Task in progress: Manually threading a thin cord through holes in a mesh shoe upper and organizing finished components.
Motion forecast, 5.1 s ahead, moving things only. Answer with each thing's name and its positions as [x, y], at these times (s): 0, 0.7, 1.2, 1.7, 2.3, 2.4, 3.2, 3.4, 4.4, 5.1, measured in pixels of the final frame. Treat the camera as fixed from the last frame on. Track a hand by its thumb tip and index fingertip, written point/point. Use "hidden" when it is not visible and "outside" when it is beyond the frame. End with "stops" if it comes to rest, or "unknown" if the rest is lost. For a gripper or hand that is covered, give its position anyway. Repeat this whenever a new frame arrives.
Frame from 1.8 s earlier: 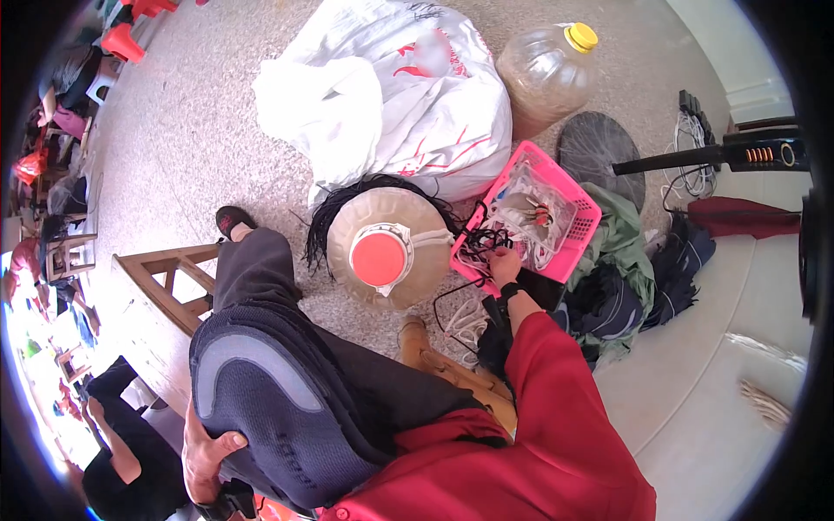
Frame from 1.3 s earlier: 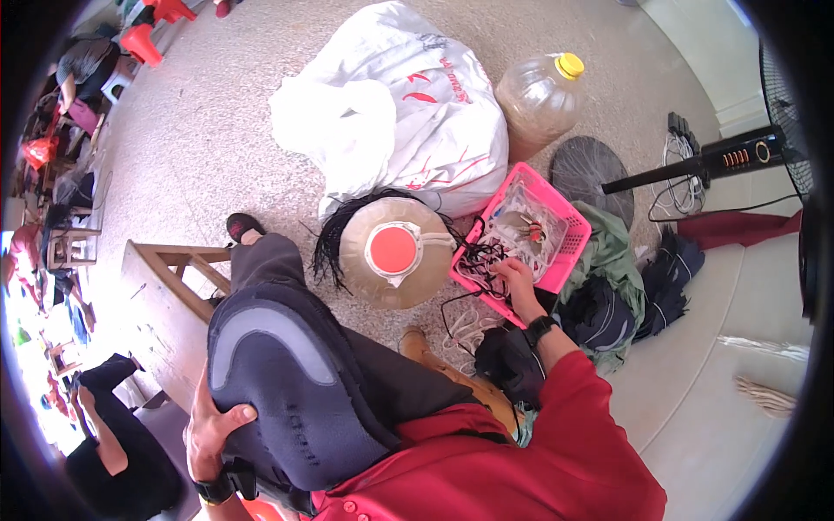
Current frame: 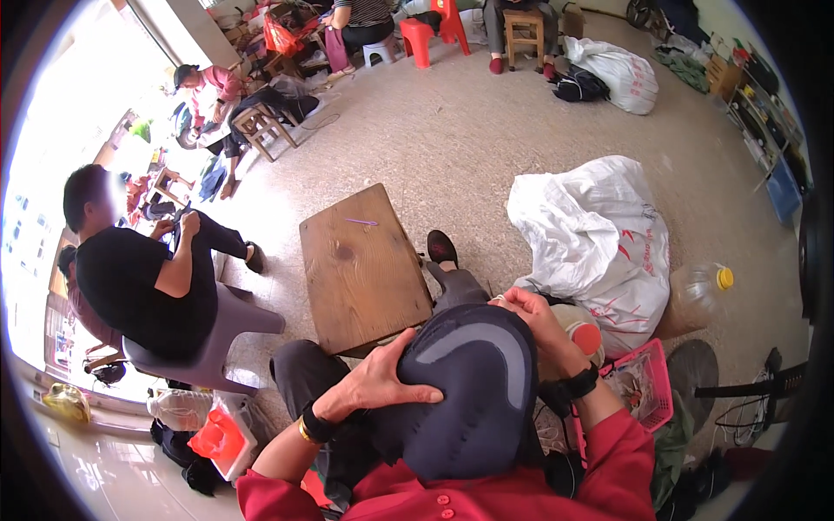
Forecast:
beige elastic band: [496, 300] [497, 307] [491, 301] [475, 295] [470, 297] [471, 297] [482, 349] [482, 345] [471, 376] [464, 400]
left hand: [442, 398]/[424, 334] [452, 401]/[431, 335] [471, 362]/[459, 315] [472, 361]/[460, 287] [474, 359]/[453, 322] [474, 356]/[443, 326] [462, 347]/[412, 335] [457, 346]/[408, 335] [444, 348]/[401, 341] [420, 389]/[385, 379]
right hand: [503, 299]/[500, 306] [499, 310]/[498, 318] [493, 301]/[492, 308] [482, 302]/[481, 305] [491, 300]/[487, 306] [498, 296]/[493, 303] [544, 374]/[548, 367] [543, 349]/[549, 345] [511, 420]/[532, 411] [516, 445]/[530, 433]

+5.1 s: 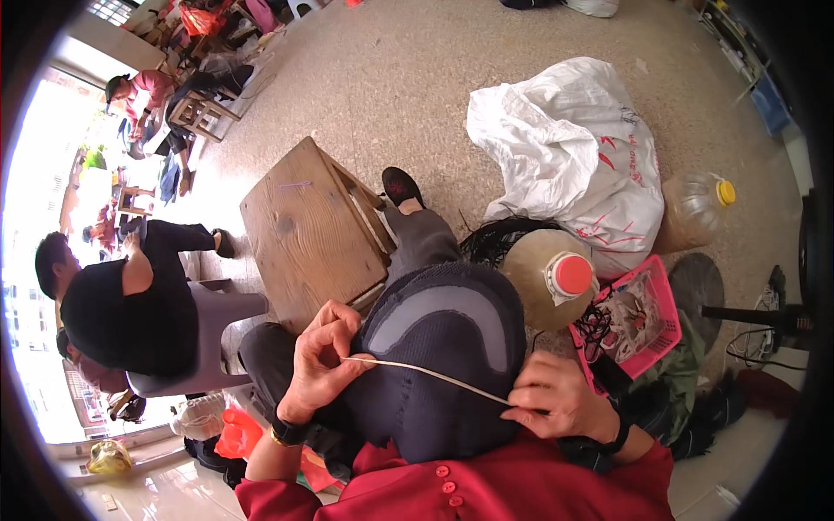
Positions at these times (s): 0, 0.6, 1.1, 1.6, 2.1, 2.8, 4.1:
stack of navy mesh shoe uppers: [439, 362] [438, 362] [440, 355] [445, 360] [451, 376] [440, 360] [448, 343]
beige elastic band: [433, 374] [434, 387] [437, 368] [441, 389] [448, 407] [439, 372] [442, 380]
left hand: [381, 368]/[342, 364] [382, 356]/[346, 359] [384, 347]/[352, 349] [380, 373]/[353, 359] [383, 393]/[359, 374] [386, 396]/[345, 365] [404, 393]/[365, 350]
right hand: [503, 413]/[515, 402] [516, 391]/[516, 389] [522, 355]/[519, 343] [494, 344]/[486, 322] [496, 384]/[484, 346] [506, 398]/[524, 378] [520, 367]/[521, 358]

